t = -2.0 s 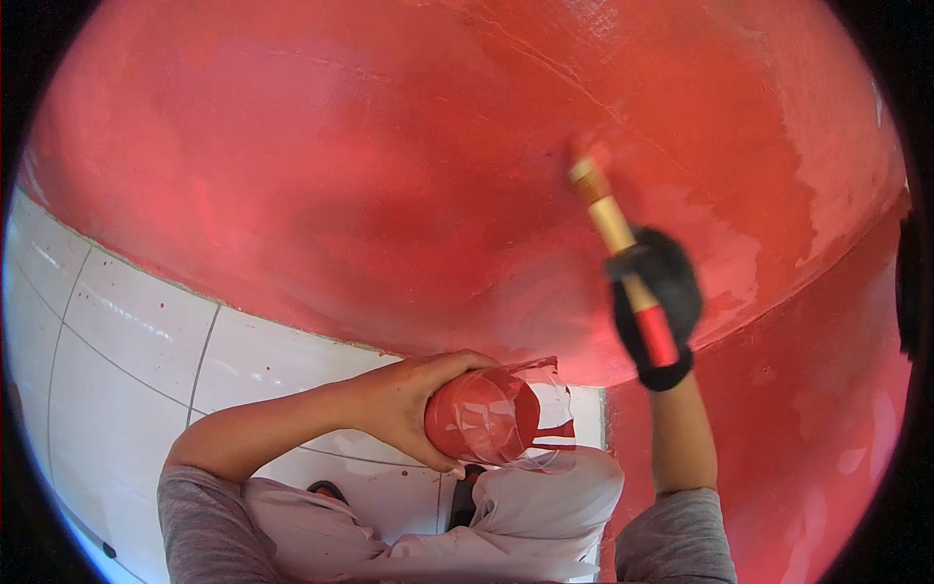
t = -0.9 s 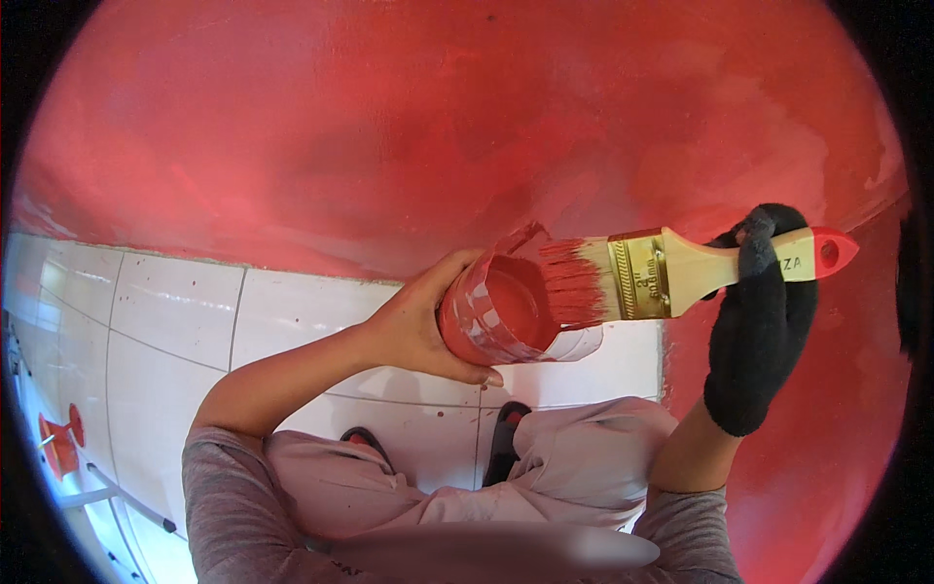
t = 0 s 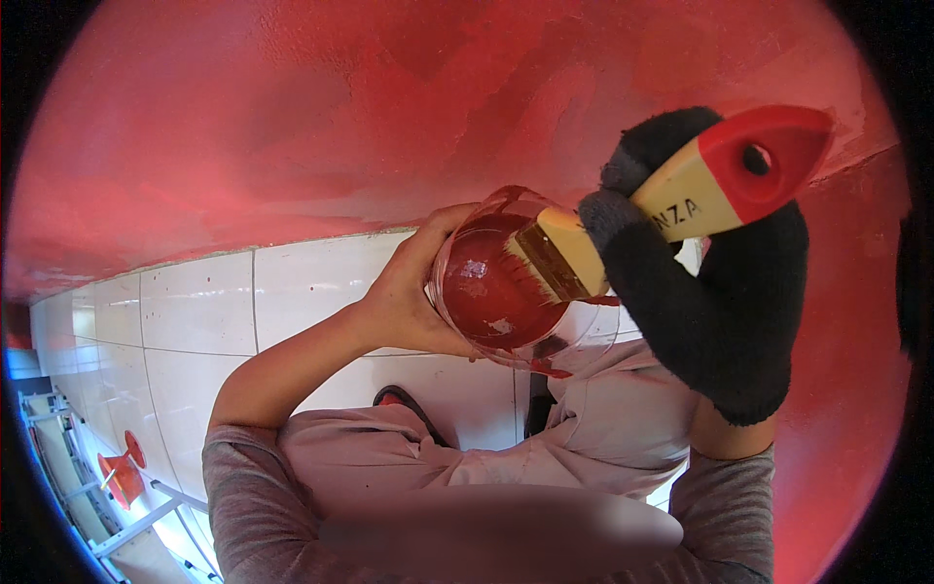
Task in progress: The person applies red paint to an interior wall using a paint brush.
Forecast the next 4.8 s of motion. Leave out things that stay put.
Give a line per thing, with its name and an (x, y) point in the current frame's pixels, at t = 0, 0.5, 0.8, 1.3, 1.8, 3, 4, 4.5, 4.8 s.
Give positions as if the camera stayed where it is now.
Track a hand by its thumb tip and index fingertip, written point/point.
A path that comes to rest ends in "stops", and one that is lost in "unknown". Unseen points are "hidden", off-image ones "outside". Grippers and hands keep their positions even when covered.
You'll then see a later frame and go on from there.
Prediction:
paint brush with red-tipped handle: (613, 226) (601, 222) (632, 212) (664, 124) (655, 128) (615, 78) hidden hidden hidden
cut plastic bottle paint cup: (518, 283) (519, 279) (518, 275) (492, 210) (490, 210) (438, 149) (436, 150) (460, 172) (461, 192)
left hand: (489, 357)/(491, 209) (486, 338)/(486, 225) (488, 355)/(484, 215) (491, 326)/(452, 170) (508, 328)/(455, 183) (472, 306)/(385, 99) (455, 301)/(382, 99) (469, 332)/(413, 113) (468, 346)/(424, 127)
right hand: (599, 227)/(613, 167) (585, 220)/(608, 169) (656, 171)/(659, 133) (711, 149)/(711, 70) (759, 102)/(720, 64) (697, 53)/(668, 65) unknown

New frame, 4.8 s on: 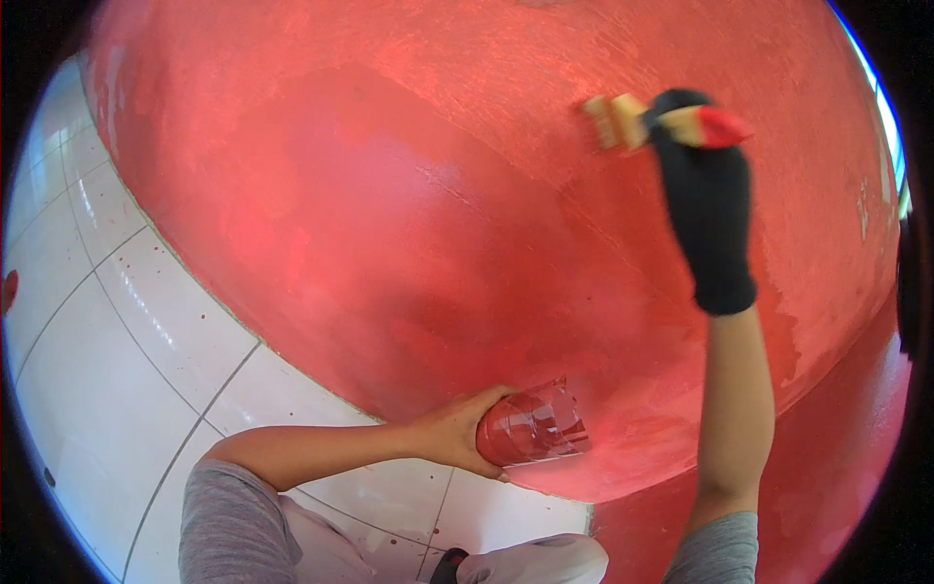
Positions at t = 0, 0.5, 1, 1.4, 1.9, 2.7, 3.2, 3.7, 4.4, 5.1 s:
paint brush with red-tipped handle: (645, 123) (624, 116) (578, 134) (529, 199) (554, 260) (584, 205) (566, 212) (550, 144) (570, 209) (742, 146)
cut plastic bottle paint cup: (530, 426) (530, 432) (530, 436) (528, 440) (528, 443) (528, 444) (529, 443) (532, 446) (534, 450) (532, 455)
left hand: (506, 482)/(522, 397) (503, 486)/(523, 405) (501, 485)/(524, 408) (499, 490)/(524, 413) (499, 492)/(523, 415) (500, 493)/(522, 419) (499, 492)/(523, 418) (503, 497)/(529, 417) (503, 500)/(532, 421) (501, 507)/(526, 428)
right hand: (654, 122)/(658, 118) (627, 115)/(630, 114) (589, 136)/(592, 127) (541, 185)/(544, 178) (571, 246)/(569, 229) (590, 199)/(600, 185) (571, 229)/(565, 208) (545, 163)/(553, 143) (570, 204)/(577, 194) (721, 163)/(724, 155)

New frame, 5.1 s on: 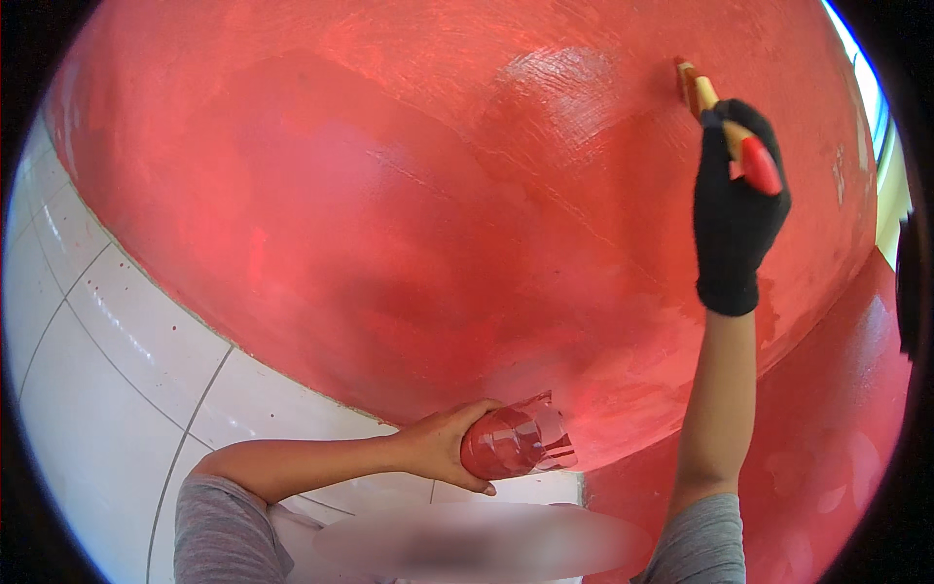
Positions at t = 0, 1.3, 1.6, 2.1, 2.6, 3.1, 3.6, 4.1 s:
paint brush with red-tipped handle: (719, 117) (549, 279) (639, 337) (611, 385) (639, 395) (612, 420) (561, 428) (553, 426)
cut plastic bottle paint cup: (515, 439) (504, 431) (500, 438) (499, 435) (499, 434) (493, 443) (489, 449) (490, 452)
left hand: (490, 495)/(506, 412) (484, 491)/(491, 413) (487, 490)/(493, 411) (486, 488)/(495, 407) (489, 481)/(489, 399) (475, 485)/(481, 406) stops
right hand: (696, 135)/(700, 126) (551, 303)/(557, 283) (647, 351)/(657, 341) (623, 394)/(628, 389) (672, 405)/(664, 393) (650, 413)/(653, 400) (569, 433)/(579, 414) (544, 426)/(554, 412)

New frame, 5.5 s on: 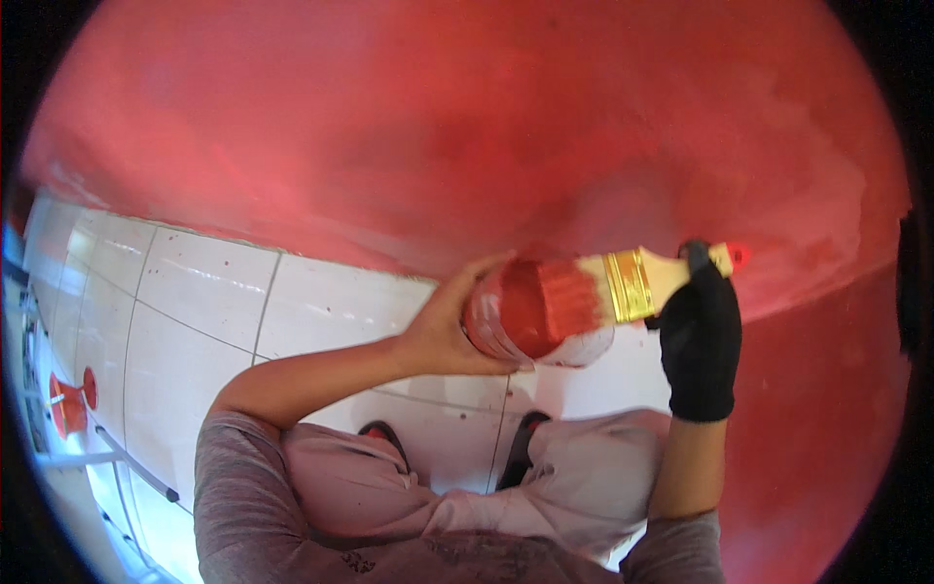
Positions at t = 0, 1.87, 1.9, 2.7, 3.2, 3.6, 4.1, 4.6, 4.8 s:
paint brush with red-tipped handle: (642, 282) hidden hidden hidden hidden (152, 32) (127, 26) hidden hidden
cut plastic bottle paint cup: (531, 307) (285, 124) (288, 125) (374, 186) (401, 204) (425, 229) (435, 239) (458, 263) (459, 265)
left hand: (516, 370)/(508, 253) (302, 260)/(272, 107) (301, 261)/(273, 109) (370, 316)/(351, 145) (391, 330)/(371, 158) (408, 343)/(396, 174) (415, 354)/(412, 186) (426, 366)/(435, 208) (426, 376)/(441, 214)

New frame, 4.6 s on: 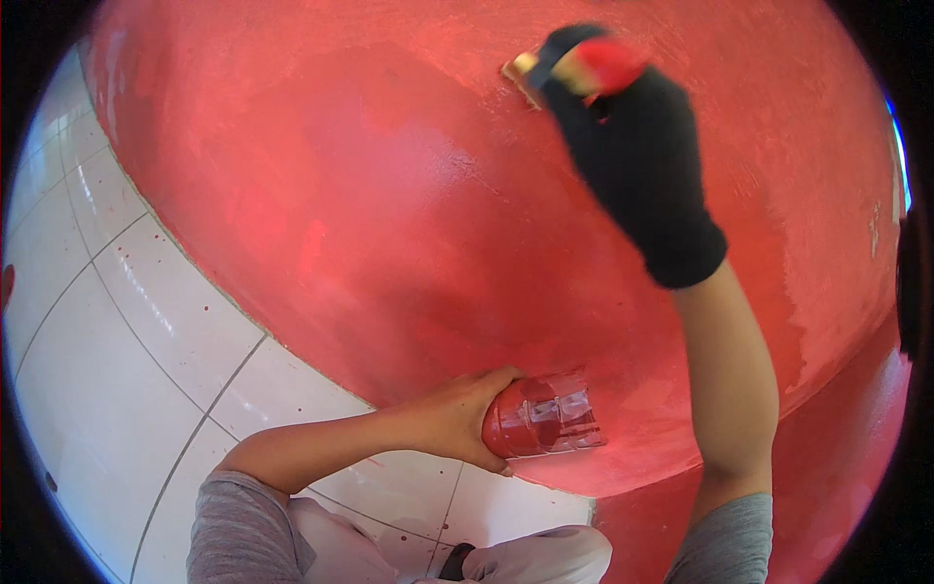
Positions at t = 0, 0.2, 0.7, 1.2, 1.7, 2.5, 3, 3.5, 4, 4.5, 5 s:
paint brush with red-tipped handle: (558, 73) (675, 8) (618, 111) (616, 127) (535, 134) (772, 60) (789, 86) (787, 101) (745, 111) (762, 141) (705, 307)
cut plastic bottle paint cup: (540, 415) (540, 416) (541, 419) (543, 425) (543, 427) (542, 428) (543, 432) (542, 435) (543, 432) (541, 432) (523, 391)
left hand: (505, 470)/(526, 382) (506, 475)/(527, 386) (509, 478)/(529, 386) (511, 480)/(528, 393) (513, 482)/(533, 395) (509, 486)/(531, 401) (511, 492)/(529, 405) (508, 485)/(533, 405) (509, 486)/(534, 405) (507, 483)/(529, 406) (488, 455)/(506, 352)
right hand: (565, 71)/(566, 50) (664, 18)/(671, 26) (627, 101)/(628, 79) (625, 129)/(627, 121) (559, 126)/(558, 112) (744, 55)/(748, 56) (767, 99)/(771, 90) (764, 100)/(768, 91) (758, 107)/(762, 105) (760, 141)/(768, 135) (750, 304)/(742, 285)

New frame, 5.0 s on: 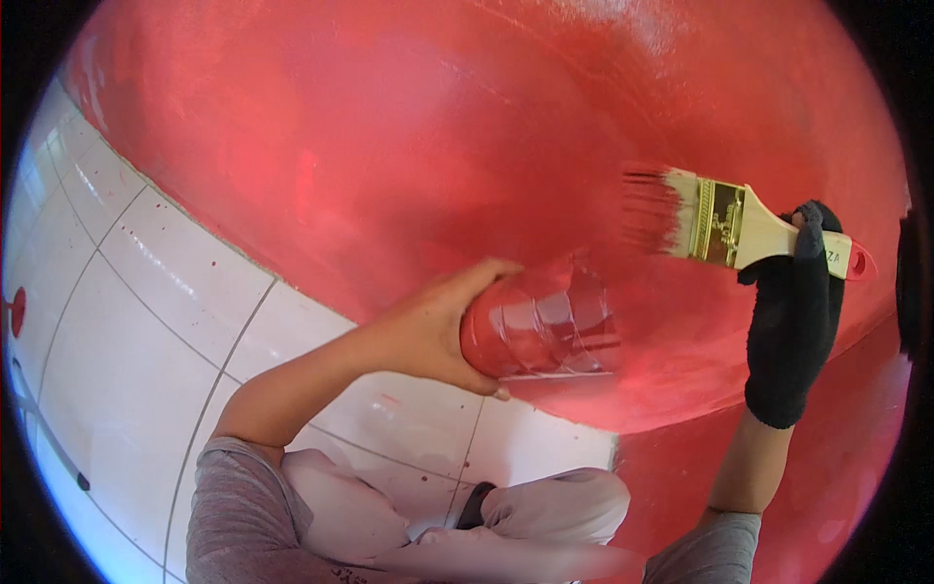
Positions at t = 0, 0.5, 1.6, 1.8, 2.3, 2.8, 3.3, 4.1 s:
paint brush with red-tipped handle: (752, 231) (664, 300) (607, 292) (631, 274) (608, 249) (597, 207) outside outside
cut plastic bottle paint cup: (540, 321) (491, 316) (491, 328) (491, 313) (479, 274) (466, 233) (403, 197) (303, 366)
left hand: (500, 397)/(519, 276) (460, 399)/(489, 265) (452, 410)/(484, 275) (453, 404)/(481, 268) (461, 379)/(463, 236) (461, 334)/(441, 205) (404, 287)/(371, 179) (327, 413)/(271, 340)
right hand: (806, 234)/(793, 210) (712, 273)/(708, 252) (617, 276)/(622, 253) (672, 248)/(663, 227) (671, 235)/(643, 232) (665, 196)/(637, 197) outside outside

